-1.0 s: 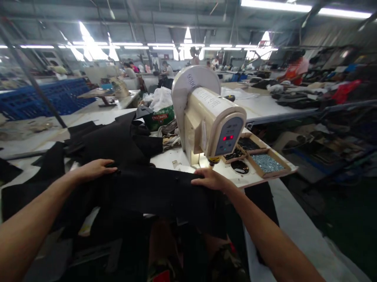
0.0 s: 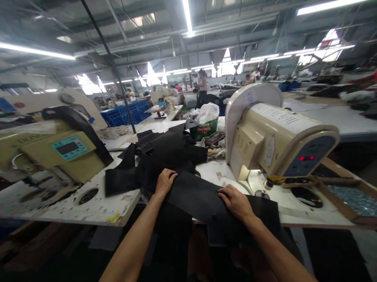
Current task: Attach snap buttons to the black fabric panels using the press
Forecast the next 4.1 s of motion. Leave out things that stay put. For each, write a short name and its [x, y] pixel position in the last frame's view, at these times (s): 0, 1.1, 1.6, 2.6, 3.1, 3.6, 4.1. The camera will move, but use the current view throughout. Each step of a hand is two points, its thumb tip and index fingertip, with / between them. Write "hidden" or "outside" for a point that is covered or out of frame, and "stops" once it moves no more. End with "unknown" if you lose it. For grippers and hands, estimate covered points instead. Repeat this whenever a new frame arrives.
black fabric panel: [203, 200] [207, 204] [192, 191] [198, 195] [193, 193] [199, 202] [207, 206]
left hand: [176, 173]/[176, 174] [204, 181]/[204, 177] [227, 178]/[230, 176] [248, 204]/[250, 199] [245, 208]/[247, 205] [255, 229]/[256, 216] [196, 204]/[197, 200]
right hand: [221, 193]/[218, 192] [221, 194]/[219, 192] [231, 185]/[228, 178] [272, 190]/[270, 189] [275, 191]/[277, 186] [218, 194]/[217, 185] [204, 187]/[207, 186]

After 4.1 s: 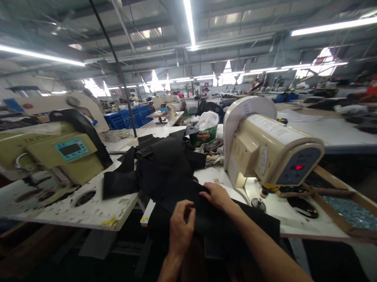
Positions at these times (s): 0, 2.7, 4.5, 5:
black fabric panel: [203, 213] [244, 215] stops
right hand: [201, 194]/[204, 193] [269, 199]/[267, 203] [269, 200]/[269, 207] [268, 200]/[270, 207]

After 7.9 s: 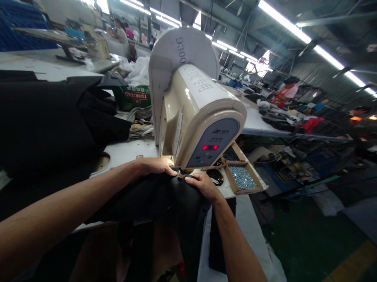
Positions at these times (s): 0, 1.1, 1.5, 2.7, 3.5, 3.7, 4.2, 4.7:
black fabric panel: [159, 200] [113, 218] [108, 214] [98, 211] [104, 208] [107, 207] [101, 206] [97, 197]
right hand: [187, 179]/[187, 185] [123, 182]/[131, 180] [114, 179]/[121, 176] [130, 209]/[142, 196] [130, 194]/[128, 192] [131, 193]/[130, 190] [104, 233]/[107, 215] [96, 231]/[95, 225]

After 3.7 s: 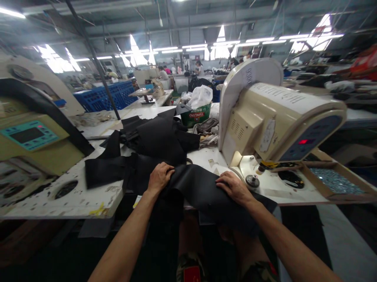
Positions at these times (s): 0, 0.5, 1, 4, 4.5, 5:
black fabric panel: [203, 193] [203, 191] [200, 184] hidden hidden hidden
left hand: [173, 171]/[174, 170] [171, 177]/[172, 169] [166, 192]/[169, 187] [168, 186]/[165, 182] [151, 171]/[144, 166] [166, 173]/[153, 166]
right hand: [218, 184]/[216, 183] [215, 207]/[212, 196] [209, 205]/[205, 202] unknown

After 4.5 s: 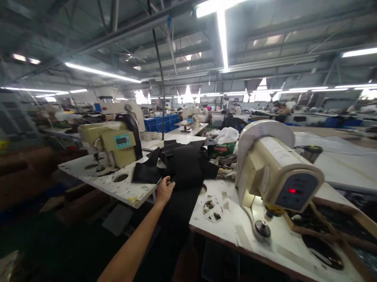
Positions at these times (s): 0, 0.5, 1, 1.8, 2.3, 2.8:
black fabric panel: [187, 164] [187, 164] [191, 163] [188, 169] [190, 181] [188, 181]
left hand: [173, 184]/[170, 178] [184, 190]/[176, 181] [186, 188]/[184, 188] [190, 203]/[200, 200] [164, 172]/[159, 167] [161, 158]/[159, 159]

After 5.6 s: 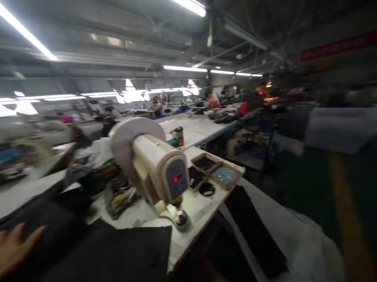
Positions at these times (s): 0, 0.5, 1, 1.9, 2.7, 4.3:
black fabric panel: [100, 251] [100, 251] [84, 257] [71, 272] [74, 270] hidden
small black snap button: hidden hidden hidden hidden [185, 202] [181, 215]

